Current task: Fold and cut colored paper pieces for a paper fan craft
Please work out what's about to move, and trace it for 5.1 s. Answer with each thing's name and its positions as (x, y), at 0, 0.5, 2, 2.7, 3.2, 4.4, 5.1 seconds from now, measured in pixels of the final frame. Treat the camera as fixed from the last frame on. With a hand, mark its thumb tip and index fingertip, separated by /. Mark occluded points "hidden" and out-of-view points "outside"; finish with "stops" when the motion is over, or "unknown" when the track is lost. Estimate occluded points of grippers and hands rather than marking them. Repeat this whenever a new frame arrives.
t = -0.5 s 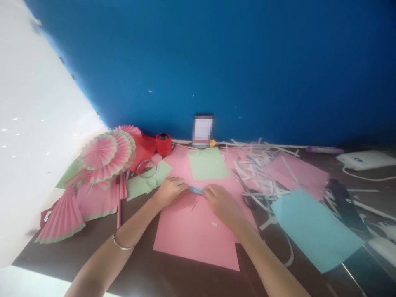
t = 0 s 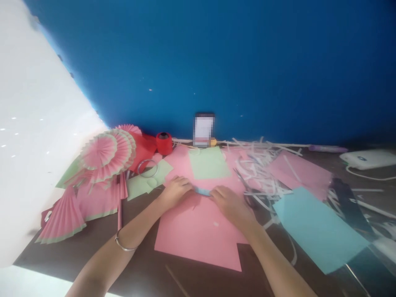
pleated blue paper strip: (204, 192) (203, 190) (202, 194) (202, 194) (204, 198) (205, 194) (204, 173)
left hand: (192, 191)/(194, 190) (189, 183)/(185, 186) (188, 183)/(187, 183) (187, 182)/(186, 179) (201, 201)/(204, 195) (202, 208)/(199, 201) (183, 177)/(190, 178)
right hand: (212, 197)/(212, 200) (219, 190)/(219, 195) (220, 198)/(224, 203) (223, 198)/(224, 204) (217, 203)/(218, 208) (217, 182)/(217, 180) (218, 194)/(212, 189)

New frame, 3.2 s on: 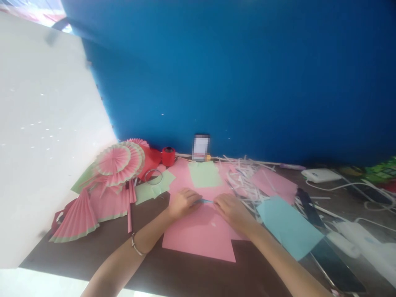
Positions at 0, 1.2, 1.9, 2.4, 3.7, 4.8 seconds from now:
pleated blue paper strip: (204, 201) (206, 197) (205, 178) (192, 193) (193, 194) (203, 195)
left hand: (202, 203)/(204, 199) (203, 209)/(200, 204) (188, 183)/(193, 184) (196, 189)/(198, 188) (184, 179)/(186, 179) (204, 202)/(207, 200)
right hand: (215, 204)/(216, 209) (215, 185)/(215, 184) (217, 195)/(212, 190) (201, 201)/(200, 197) (201, 204)/(204, 210) (210, 195)/(208, 197)

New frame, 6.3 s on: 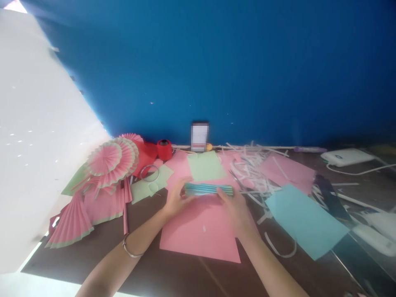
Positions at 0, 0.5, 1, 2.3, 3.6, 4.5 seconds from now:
pleated blue paper strip: (209, 190) (209, 191) (204, 198) (168, 170) (154, 172) (155, 172)
left hand: (198, 199)/(194, 181) (192, 193)/(194, 193) (191, 198)/(196, 197) (158, 182)/(161, 179) (144, 184)/(145, 179) (146, 186)/(150, 187)
right hand: (218, 187)/(219, 189) (220, 187)/(220, 183) (211, 200)/(204, 188) (218, 197)/(211, 189) (218, 198)/(211, 193) (221, 192)/(218, 187)

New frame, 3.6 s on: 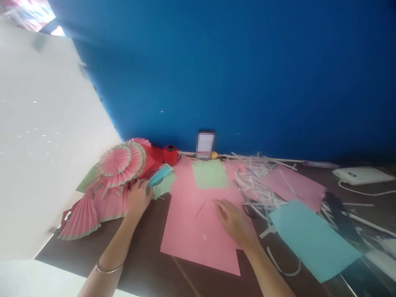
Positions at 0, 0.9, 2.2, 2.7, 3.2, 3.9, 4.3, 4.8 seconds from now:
light blue paper sheet: (312, 238) (312, 238) (312, 238) (312, 238) (312, 238) (314, 236) (337, 217) (260, 214)
light green square sheet: (211, 174) (211, 174) (211, 174) (209, 173) (207, 182) (206, 181) (206, 178) (220, 176)
left hand: (149, 187)/(150, 183) (151, 189)/(155, 191) (204, 190)/(204, 191) (204, 189)/(207, 188) (192, 195)/(198, 195) (191, 193)/(199, 190) (195, 197)/(201, 190) (206, 198)/(206, 184)
right hand: (221, 207)/(214, 201) (224, 201)/(221, 196) (218, 207)/(212, 203) (222, 207)/(216, 203) (229, 203)/(221, 198) (280, 219)/(286, 211) (379, 236)/(395, 242) (289, 211)/(286, 209)

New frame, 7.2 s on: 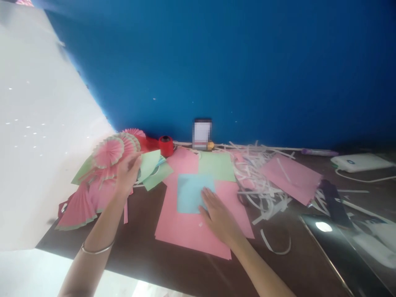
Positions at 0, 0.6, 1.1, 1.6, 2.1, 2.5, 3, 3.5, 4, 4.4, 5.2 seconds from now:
small green paper rectangle: (148, 165) (196, 198) (201, 195) (198, 194) (199, 193) (198, 191) (198, 188) stops
left hand: (142, 157)/(142, 152) (204, 221)/(212, 206) (186, 205)/(189, 200) (184, 205)/(187, 203) (183, 203)/(188, 201) (181, 198)/(184, 198) (181, 192)/(178, 196) (181, 190)/(176, 195) (181, 191)/(176, 195) (180, 196)/(187, 197) (193, 215)/(194, 194)
right hand: (200, 207)/(200, 191) (213, 197)/(216, 188) (213, 203)/(212, 195) (213, 203)/(209, 202) (213, 202)/(209, 201) (212, 200)/(211, 202) (211, 195)/(213, 200) (210, 194)/(215, 202) (210, 195)/(215, 201) (210, 195)/(214, 201) (194, 208)/(189, 197)

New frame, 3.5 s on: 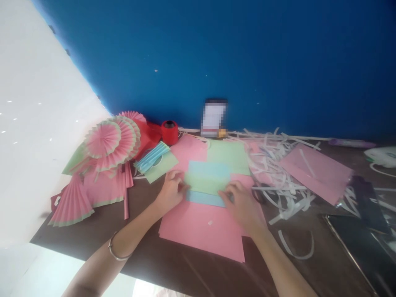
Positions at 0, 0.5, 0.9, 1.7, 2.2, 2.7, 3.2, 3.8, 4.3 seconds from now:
left hand: (188, 184)/(182, 190) (188, 185)/(182, 190) (187, 192)/(195, 193) (201, 213)/(203, 189) (200, 214)/(200, 188) (201, 213)/(200, 189) (192, 191)/(194, 192) (190, 183)/(183, 184) (190, 183)/(181, 185)
right hand: (221, 190)/(228, 199) (221, 191)/(227, 199) (221, 191)/(226, 198) (203, 206)/(197, 193) (213, 211)/(215, 189) (221, 199)/(218, 198) (223, 194)/(217, 200) (215, 185)/(218, 190) (216, 184)/(220, 191)

